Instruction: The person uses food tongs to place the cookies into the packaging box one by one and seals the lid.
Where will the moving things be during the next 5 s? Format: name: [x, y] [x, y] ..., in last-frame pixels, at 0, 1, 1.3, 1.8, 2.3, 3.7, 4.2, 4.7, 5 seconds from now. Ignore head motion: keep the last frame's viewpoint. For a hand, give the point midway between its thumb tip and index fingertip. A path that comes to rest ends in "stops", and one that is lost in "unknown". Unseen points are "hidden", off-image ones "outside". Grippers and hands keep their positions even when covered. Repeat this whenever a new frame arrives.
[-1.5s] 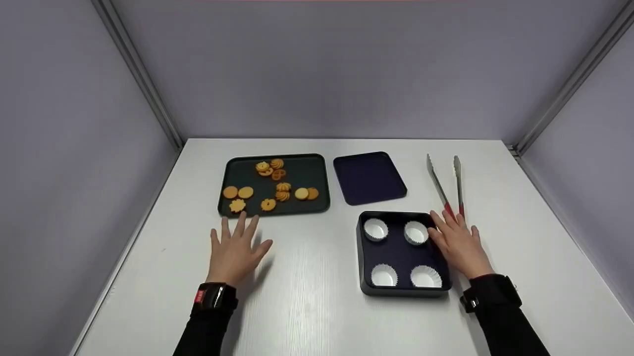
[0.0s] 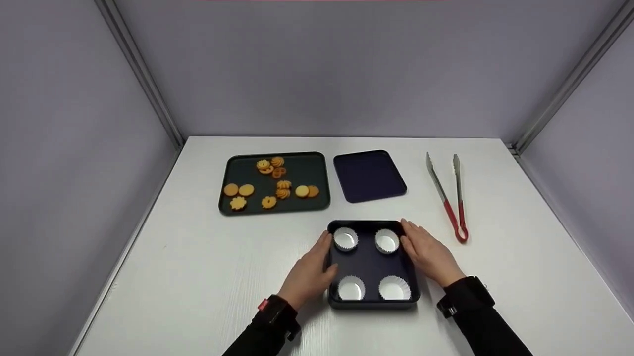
dark square box with paper cups: [372, 264] [357, 270] [356, 270] [348, 273] stops
left hand: [331, 249] [312, 254] [311, 256] [305, 259] stops
right hand: [401, 230] [383, 228] [391, 209] [421, 187] [444, 188] [454, 208] [454, 211] [459, 206] [459, 206]

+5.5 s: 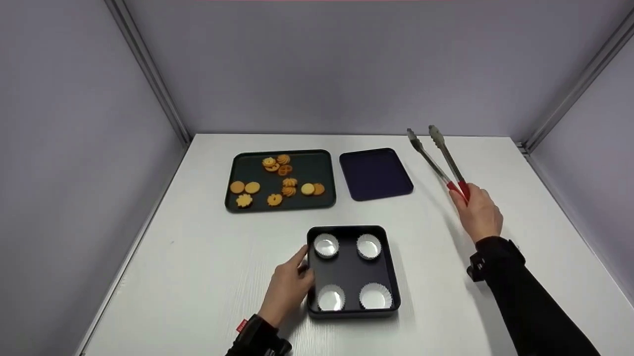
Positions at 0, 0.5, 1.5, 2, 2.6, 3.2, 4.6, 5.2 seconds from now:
red-handled metal tongs: [452, 176] [421, 174] [364, 200] [360, 201] [357, 199] [357, 198] [389, 218] [392, 240]
pale yellow round cookie: [307, 189] [307, 189] [307, 189] [307, 189] [308, 189] [306, 186] [324, 206] [328, 233]
right hand: [458, 191] [429, 186] [377, 209] [371, 211] [368, 207] [371, 207] [422, 227] [425, 244]

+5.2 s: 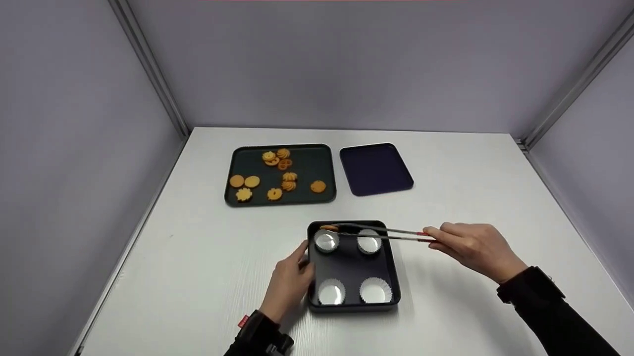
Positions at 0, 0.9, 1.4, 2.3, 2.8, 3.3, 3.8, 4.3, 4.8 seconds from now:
red-handled metal tongs: [394, 234] [386, 237] [385, 239] [390, 237] [389, 230] [387, 200] [375, 193] [368, 199] [367, 199]
pale yellow round cookie: [329, 227] [326, 236] [327, 239] stops
right hand: [426, 240] [416, 240] [415, 240] [419, 240] [416, 236] [410, 212] [393, 204] [380, 208] [379, 209]

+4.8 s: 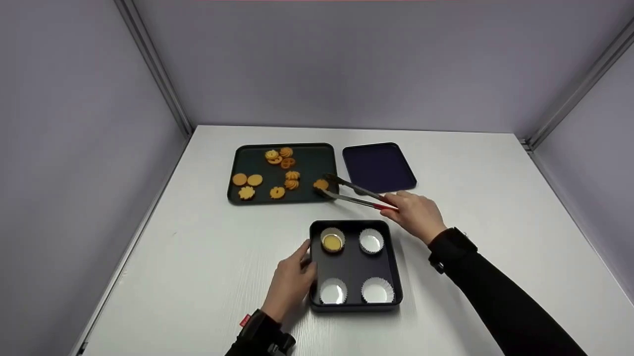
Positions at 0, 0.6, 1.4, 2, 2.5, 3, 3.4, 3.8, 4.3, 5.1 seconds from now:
red-handled metal tongs: [371, 199] [371, 199] [380, 200] [406, 211] [424, 226] [440, 246] [442, 249] [439, 248] [436, 245] [436, 243]
golden-brown round cookie: [321, 185] [322, 184] [326, 180] [343, 188] [355, 206] [368, 228] [371, 234] [370, 235] [369, 237] [366, 242]
right hand: [382, 209] [385, 210] [399, 212] [430, 223] [454, 240] [475, 259] [477, 262] [472, 259] [466, 253] [467, 251]

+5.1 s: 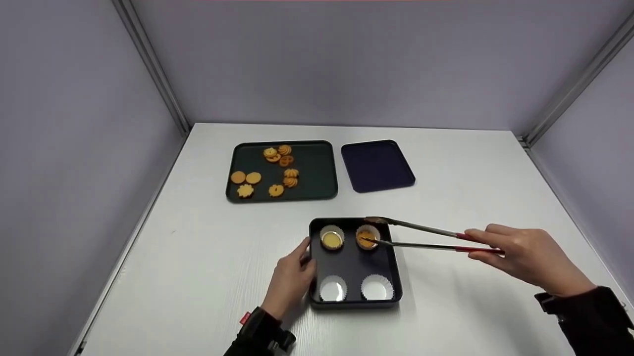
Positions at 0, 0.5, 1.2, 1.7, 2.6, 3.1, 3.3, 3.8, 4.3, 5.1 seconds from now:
red-handled metal tongs: [436, 239] [430, 231] [408, 205] [391, 188] [360, 179] [342, 183] [337, 184] [329, 183] [334, 185] [359, 189]
golden ridged cookie: [291, 173] [291, 173] [291, 173] [291, 173] [291, 173] [291, 173] [291, 173] [291, 173] [292, 171] [306, 170]
right hand: [467, 247] [464, 242] [437, 219] [419, 203] [378, 192] [360, 196] [354, 196] [344, 194] [351, 196] [379, 200]

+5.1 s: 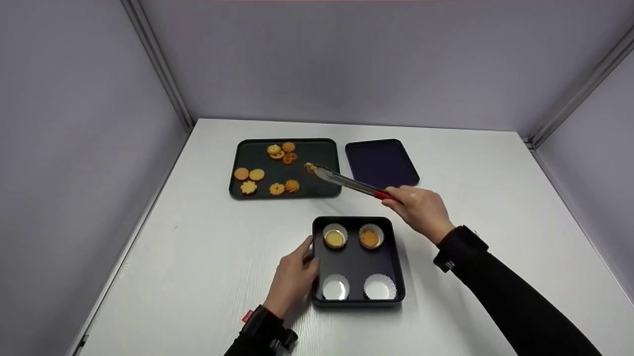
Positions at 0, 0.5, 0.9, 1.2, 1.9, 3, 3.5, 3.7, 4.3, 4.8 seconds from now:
red-handled metal tongs: [363, 188] [399, 204] [422, 223] [436, 236] [451, 266] [450, 268] [442, 246] [435, 234] [404, 202] [375, 184]
golden ridged cookie: [310, 167] [336, 180] [355, 203] [362, 220] [376, 261] [376, 288] stops
right hand: [383, 199] [427, 219] [457, 237] [476, 248] [495, 272] [487, 272] [480, 254] [474, 242] [433, 213] [400, 195]

